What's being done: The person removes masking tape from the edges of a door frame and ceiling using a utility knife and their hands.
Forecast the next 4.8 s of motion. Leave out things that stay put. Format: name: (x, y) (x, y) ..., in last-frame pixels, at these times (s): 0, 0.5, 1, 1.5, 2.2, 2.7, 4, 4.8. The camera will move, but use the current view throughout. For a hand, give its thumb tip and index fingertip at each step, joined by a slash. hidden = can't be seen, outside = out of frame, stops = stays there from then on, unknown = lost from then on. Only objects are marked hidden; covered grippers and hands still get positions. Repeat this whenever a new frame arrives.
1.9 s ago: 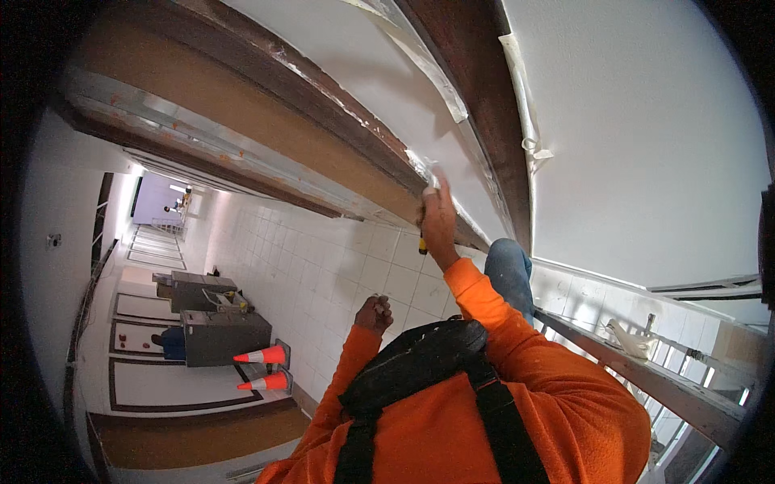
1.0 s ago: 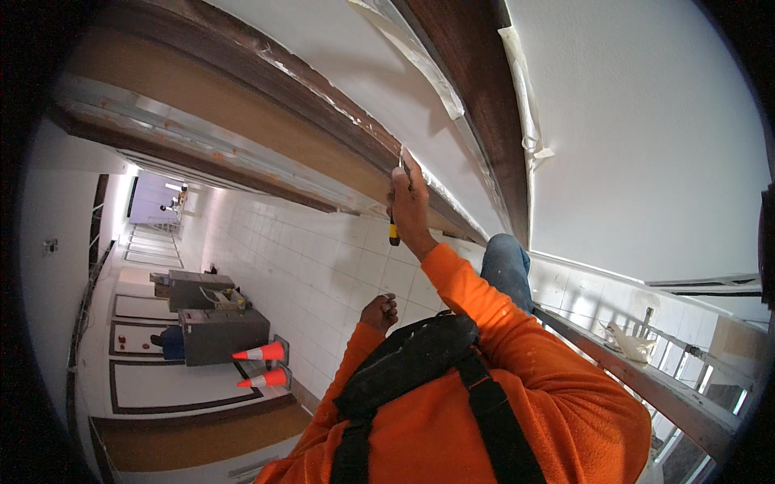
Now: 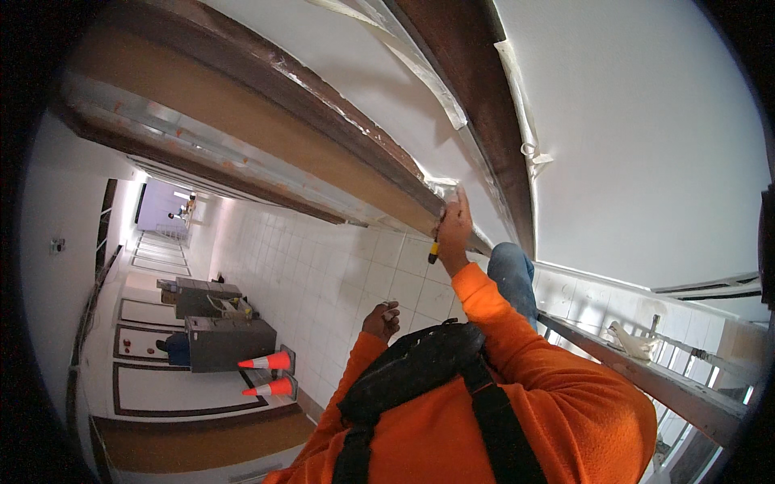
yellow and black utility knife: (438, 234) (440, 289) (412, 266) (418, 224) (398, 253) (424, 200) (416, 191) (414, 208)
small crumpled wad of masking tape: (441, 184) (419, 227) (376, 235) (372, 228) (377, 229) hidden hidden hidden
left hand: (386, 305)/(394, 303) (403, 257)/(412, 246) (371, 233)/(375, 232) (363, 225)/(370, 223) (372, 230)/(377, 216) (360, 268)/(358, 275) (381, 277)/(379, 294) (383, 280)/(380, 295)
right hand: (449, 201)/(454, 186) (424, 258)/(422, 245) (407, 273)/(413, 252) (409, 235)/(417, 215) (400, 261)/(395, 243) (424, 202)/(424, 189) (415, 184)/(412, 168) (411, 181)/(408, 174)

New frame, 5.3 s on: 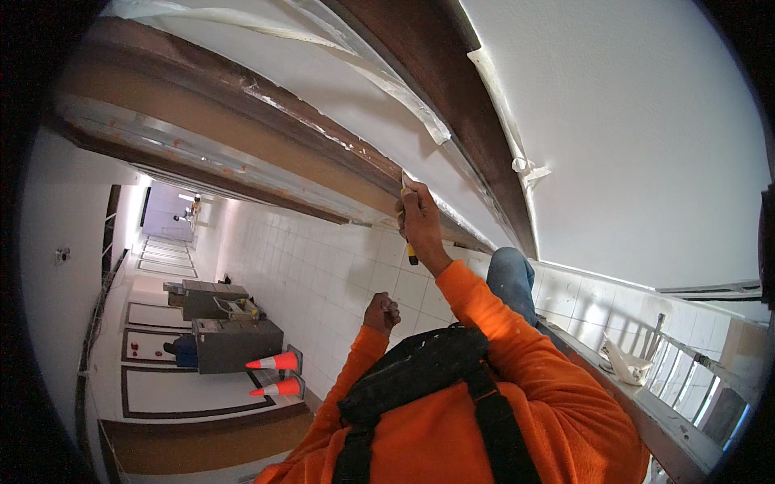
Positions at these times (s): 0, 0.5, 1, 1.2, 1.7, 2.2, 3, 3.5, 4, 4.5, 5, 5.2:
yellow and black utility knife: (407, 220) (409, 226) (411, 229) (408, 225) (400, 228) (409, 227) (397, 230) (420, 242) (441, 249) (453, 262) (465, 268) (465, 273)
small crumpled wad of masking tape: hidden hidden hidden hidden hidden hidden hidden hidden hidden (449, 223) (468, 233) (489, 240)
left hand: (384, 291)/(380, 307) (389, 291)/(385, 306) (389, 294)/(384, 309) (390, 294)/(386, 307) (390, 295)/(385, 307) (395, 296)/(392, 308) (394, 300)/(391, 312) (397, 297)/(401, 301) (393, 270)/(401, 264) (447, 211)/(449, 213) (461, 212)/(464, 218) (491, 243)/(492, 244)
right hand: (405, 192)/(401, 182) (410, 190)/(407, 196) (416, 197)/(415, 182) (413, 194)/(411, 179) (406, 190)/(408, 175) (421, 192)/(416, 182) (407, 189)/(411, 174) (433, 206)/(437, 190) (457, 217)/(460, 204) (471, 230)/(476, 218) (487, 236)/(489, 228) (502, 245)/(507, 237)

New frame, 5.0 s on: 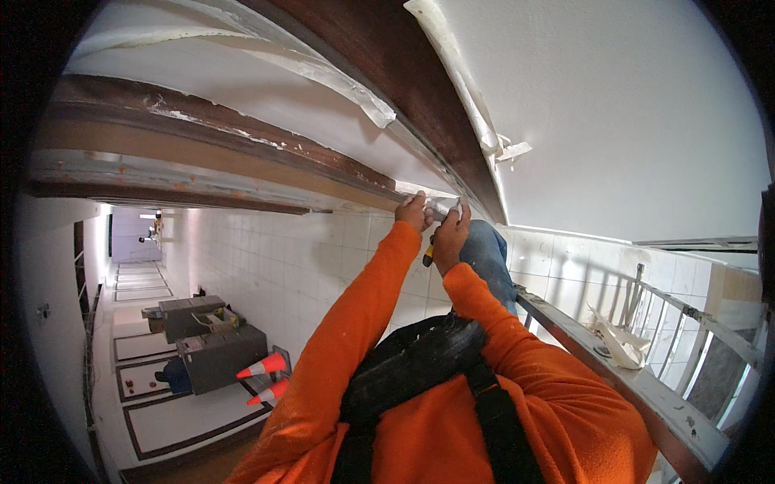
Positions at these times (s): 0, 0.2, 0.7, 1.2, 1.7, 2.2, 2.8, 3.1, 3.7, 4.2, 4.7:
yellow and black utility knife: (431, 248) (432, 253) (436, 265) (433, 261) (450, 235) (471, 291) (520, 285) (542, 270) (539, 255) (483, 235) (389, 158)
small crumpled wad of masking tape: (430, 209) (453, 214) (373, 237) (348, 266) (393, 255) (409, 232) (564, 168) (600, 188) (485, 169) hidden hidden
left hand: (419, 188)/(423, 194) (456, 217)/(458, 219) (357, 224)/(362, 226) (341, 266)/(345, 261) (385, 233)/(395, 233) (407, 208)/(423, 204) (571, 195)/(586, 197) (594, 190)/(602, 191) (501, 179)/(505, 192) (456, 246)/(466, 183) (391, 189)/(394, 136)
right hand: (451, 211)/(451, 201) (467, 217)/(472, 208) (425, 237)/(420, 232) (411, 239)/(413, 248) (447, 240)/(448, 233) (462, 299)/(484, 288) (511, 296)/(524, 287) (529, 274)/(545, 269) (530, 264)/(543, 254) (487, 203)/(498, 204) unknown

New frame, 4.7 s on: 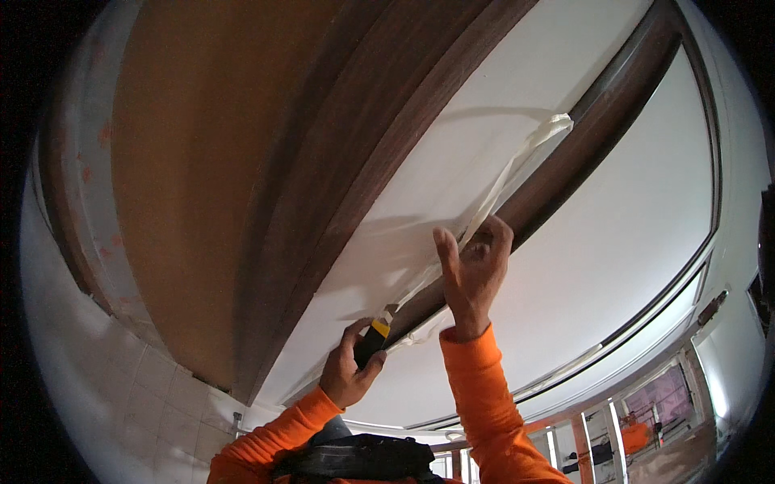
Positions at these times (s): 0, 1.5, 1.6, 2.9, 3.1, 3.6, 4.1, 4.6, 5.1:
yellow and black utility knife: (374, 338) (530, 120) (528, 120) (444, 226) (442, 228) (418, 256) (383, 295) (339, 336) (270, 422)
long strip of masking tape: (494, 196) (575, 233) (574, 232) (577, 235) (575, 238) (590, 236) (586, 241) (581, 246) (535, 275)
left hand: (383, 353)/(371, 327) (509, 144)/(528, 101) (507, 144)/(528, 101) (421, 248)/(445, 207) (422, 249)/(442, 210) (405, 278)/(416, 244) (371, 311)/(381, 289) (324, 349)/(329, 332) (264, 432)/(264, 414)
right hand: (455, 227)/(474, 225) (575, 274)/(566, 266) (574, 274)/(566, 266) (574, 268)/(566, 261) (575, 266)/(567, 260) (585, 270)/(578, 262) (584, 269)/(577, 258) (576, 273)/(569, 259) (512, 280)/(495, 274)

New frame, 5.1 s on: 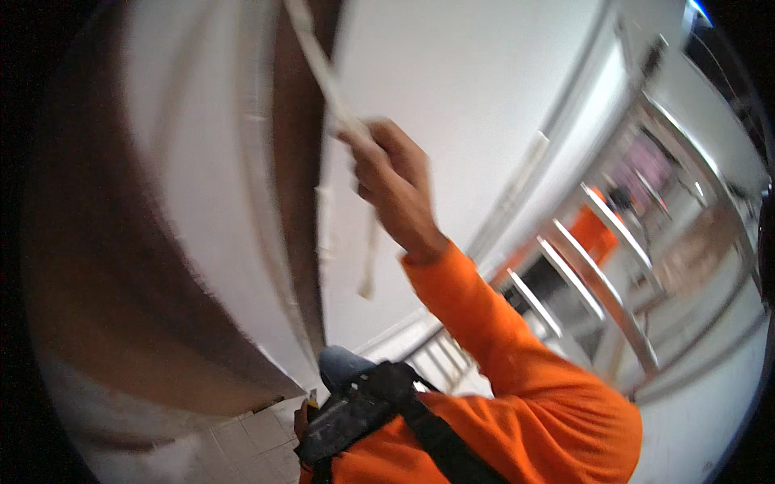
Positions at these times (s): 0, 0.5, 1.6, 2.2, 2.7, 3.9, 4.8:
yellow and black utility knife: (312, 402) (276, 346) (295, 290) (399, 289) (390, 297) (356, 280) (351, 288)
long strip of masking tape: (345, 115) (305, 121) (280, 193) (174, 64) outside (139, 59) (132, 77)
left hand: (316, 415)/(304, 400) (287, 335)/(284, 345) (306, 282)/(289, 282) (149, 105)/(128, 150) outside outside (140, 0)/(133, 5)
right hand: (353, 134)/(336, 141) (315, 180)/(301, 191) (327, 259)/(313, 240) (398, 225)/(384, 248) (372, 266)/(366, 286) (354, 281)/(356, 297) (349, 289)/(351, 305)

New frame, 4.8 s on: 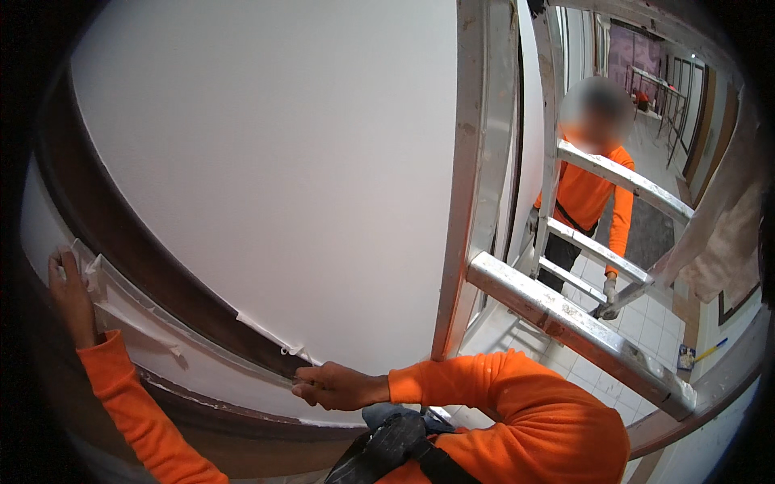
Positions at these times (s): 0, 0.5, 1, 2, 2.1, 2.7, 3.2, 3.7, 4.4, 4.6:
yellow and black utility knife: (303, 382) (306, 379) (303, 383) (348, 390) (349, 387) (351, 389) (304, 379) (329, 377) (362, 373) (371, 371)
long strip of masking tape: (99, 290) (113, 318) (114, 335) (120, 337) (112, 314) (122, 282) (123, 314) (125, 298) (125, 291) (128, 302)
left hand: (66, 252)/(66, 248) (77, 290)/(77, 285) (85, 322)/(86, 317) (106, 339)/(95, 333) (109, 316)/(86, 306) (110, 295)/(98, 288) (109, 325)/(105, 300) (126, 308)/(107, 293) (125, 303)/(123, 307) (128, 315)/(129, 320)
right hand: (296, 387)/(312, 394) (297, 386)/(313, 392) (297, 388)/(311, 394) (313, 370)/(325, 380) (312, 367)/(325, 377) (311, 373)/(323, 381) (298, 385)/(311, 388) (315, 396)/(327, 399) (331, 352)/(343, 361) (341, 345)/(352, 355)

